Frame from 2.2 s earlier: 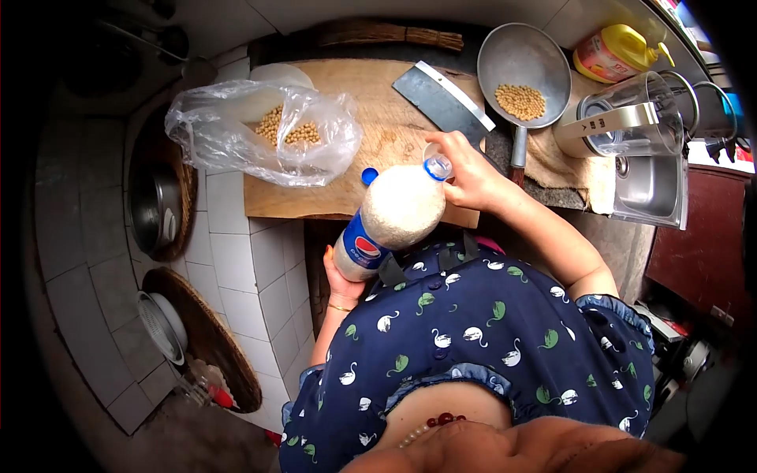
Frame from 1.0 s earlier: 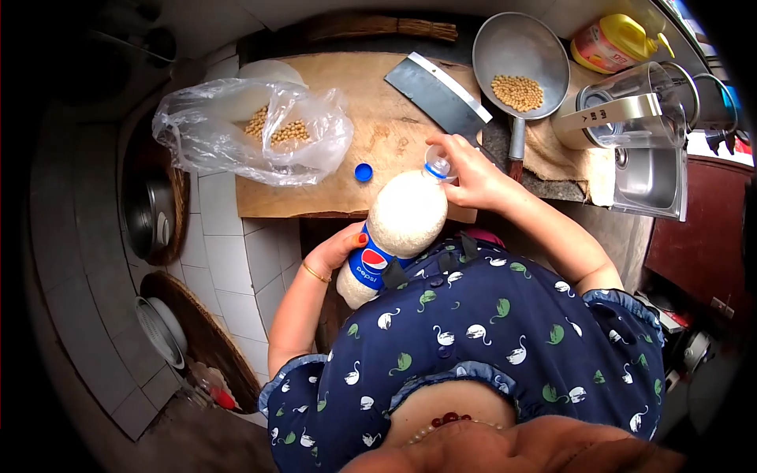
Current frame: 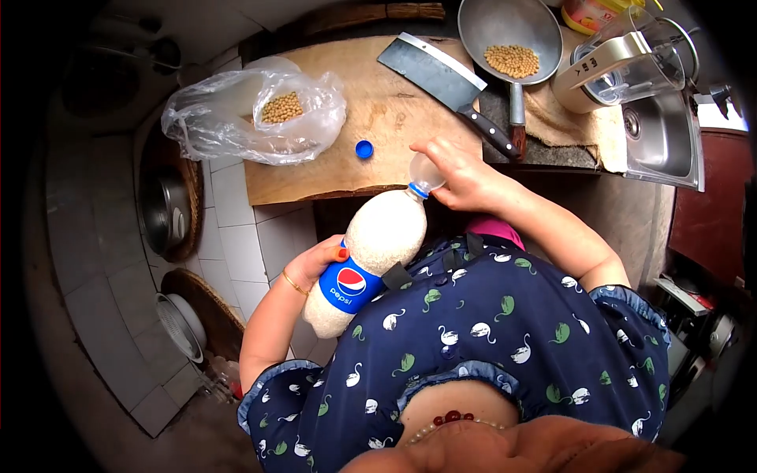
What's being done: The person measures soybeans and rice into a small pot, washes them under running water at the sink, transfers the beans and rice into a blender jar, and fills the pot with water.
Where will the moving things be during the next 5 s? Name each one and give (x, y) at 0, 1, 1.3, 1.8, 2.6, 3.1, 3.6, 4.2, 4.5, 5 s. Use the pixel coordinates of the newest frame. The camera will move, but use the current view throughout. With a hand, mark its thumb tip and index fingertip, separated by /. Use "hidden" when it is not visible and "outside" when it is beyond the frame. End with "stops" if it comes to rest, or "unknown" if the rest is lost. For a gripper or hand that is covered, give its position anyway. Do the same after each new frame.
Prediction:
Pepsi bottle of rice: (370, 255) (359, 262) (358, 262) (358, 262) (359, 258) (359, 256) (367, 228) (336, 212) (315, 211) (320, 184)
small clear measuring cup: (427, 170) (416, 183) (415, 183) (415, 184) (416, 186) (416, 177) (437, 139) (457, 94) (467, 72) (482, 38)
left hand: (349, 251)/(380, 245) (340, 250)/(364, 251) stops

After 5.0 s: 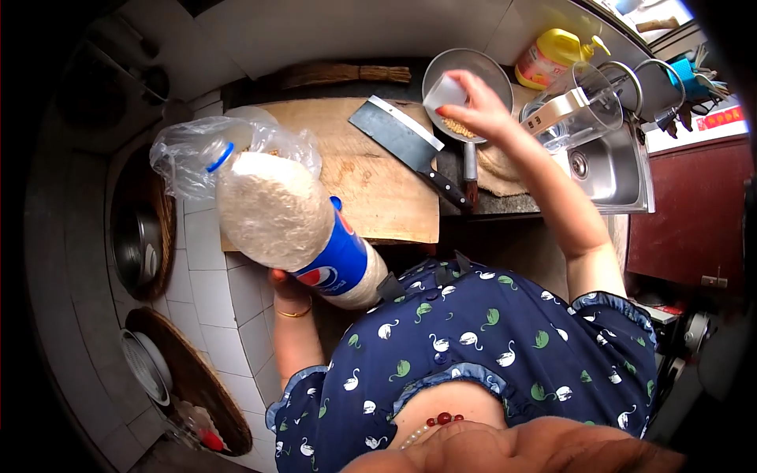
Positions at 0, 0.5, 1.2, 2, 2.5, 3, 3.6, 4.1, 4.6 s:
Pepsi bottle of rice: (300, 231) (343, 169) (399, 186) (370, 164) (370, 164) (370, 164) (395, 140) stops
blue bottle cap: (336, 202) (336, 202) (336, 202) (336, 202) (327, 210) (388, 242) (391, 88) (382, 79) (387, 78)
small clear measuring cup: (446, 93) (387, 152) (408, 130) (318, 140) (262, 152) stops
left hand: (269, 271)/(289, 207) (338, 211)/(325, 165) (397, 215)/(352, 155) (326, 237)/(299, 216) (331, 221)/(317, 203) (383, 255)/(375, 245) (419, 128)/(378, 77) (415, 133)/(385, 79) (414, 124)/(373, 74)
right hand: (445, 107)/(447, 77) (399, 144)/(383, 130) (401, 130)/(376, 124) (229, 122)/(200, 100) (474, 69)/(449, 42) (386, 280)/(353, 240) (405, 92)/(372, 81) (375, 90)/(403, 61) (380, 94)/(378, 55)

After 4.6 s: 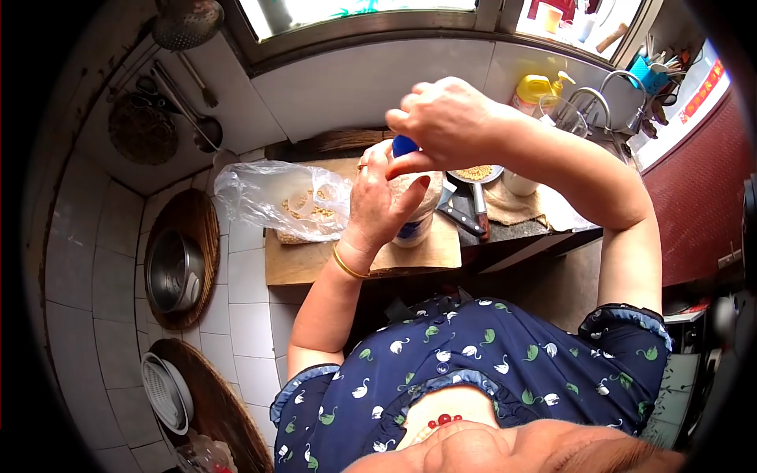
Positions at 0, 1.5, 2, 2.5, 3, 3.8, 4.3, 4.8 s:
Pepsi bottle of rice: (416, 199) (406, 207) (397, 206) stops
blue bottle cap: (405, 145) (401, 147) (452, 155) stops
small metal pot with handle: (474, 173) (474, 173) (474, 144) (468, 141) (477, 151) (577, 258) (632, 175) (628, 170)
left hand: (428, 182)/(394, 142) (411, 180)/(388, 144) (494, 221)/(481, 202) (494, 191)/(494, 197) (501, 214)/(498, 218) (580, 337)/(573, 328) (639, 225)/(631, 219) (635, 218)/(628, 211)
right hand: (399, 160)/(396, 128) (385, 150)/(402, 119) (556, 253)/(548, 248) (593, 221)/(588, 222) (602, 228)/(596, 229) (628, 206)/(621, 202) (611, 125)/(606, 117) (614, 133)/(609, 127)

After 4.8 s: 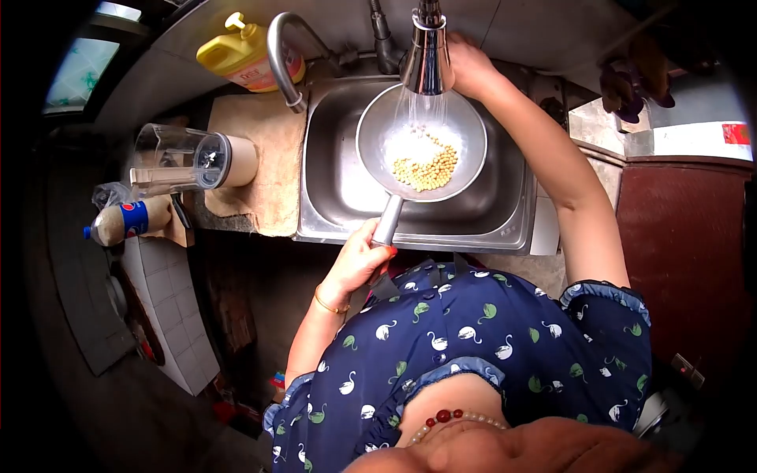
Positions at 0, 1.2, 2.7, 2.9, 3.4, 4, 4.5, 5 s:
small metal pot with handle: (421, 143) (421, 134) (410, 135) (409, 133) (406, 135) (403, 138) (400, 140) (393, 143)
left hand: (394, 248)/(396, 228) (390, 230)/(389, 217) (382, 231)/(379, 220) (375, 232)/(376, 220) (376, 231)/(372, 222) (373, 236)/(372, 225) (370, 239)/(367, 227) (365, 243)/(364, 229)
right hand: (449, 63)/(434, 53) (403, 156)/(392, 138) (395, 160)/(397, 158) (384, 148)/(394, 141) (399, 168)/(394, 159) (390, 142)/(396, 122) (382, 160)/(389, 160) (389, 168)/(389, 152)

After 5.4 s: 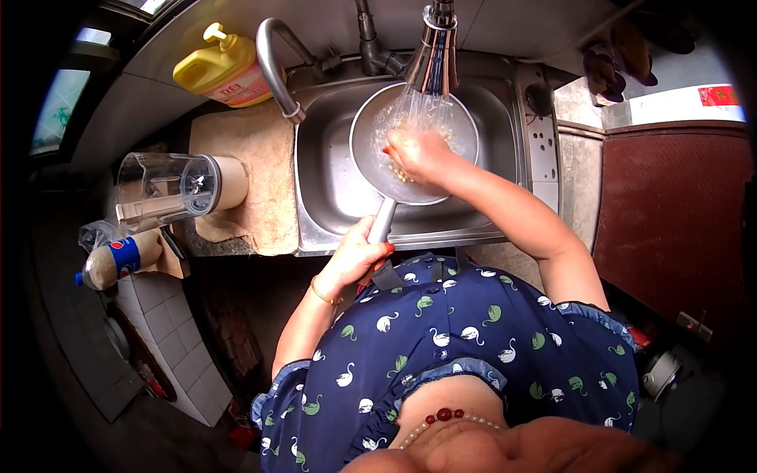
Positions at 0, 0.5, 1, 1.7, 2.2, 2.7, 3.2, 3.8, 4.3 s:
small metal pot with handle: (414, 143) (410, 142) (408, 140) (404, 143) (401, 148) (391, 150) (368, 149) (356, 154) (355, 155)
left hand: (392, 244)/(387, 229) (388, 243)/(383, 230) (388, 247)/(385, 233) (385, 248)/(382, 234) (382, 254)/(378, 241) (376, 255)/(370, 239) (361, 254)/(354, 240) (352, 262)/(345, 246) (352, 263)/(344, 246)
right hand: (392, 152)/(398, 149) (399, 165)/(398, 160) (397, 147)/(394, 130) (450, 72)/(447, 70) (431, 80)/(436, 71) (419, 67)/(420, 56) (473, 124)/(467, 109) (481, 157)/(476, 142) (467, 169)/(460, 150)

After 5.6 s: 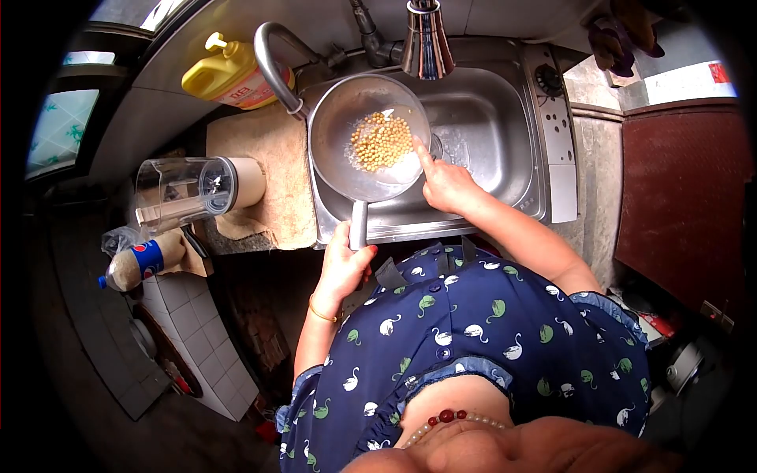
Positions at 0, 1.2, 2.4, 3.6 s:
right hand: (433, 184)/(421, 136) (430, 180)/(420, 129) (427, 178)/(417, 127) (425, 173)/(411, 124)

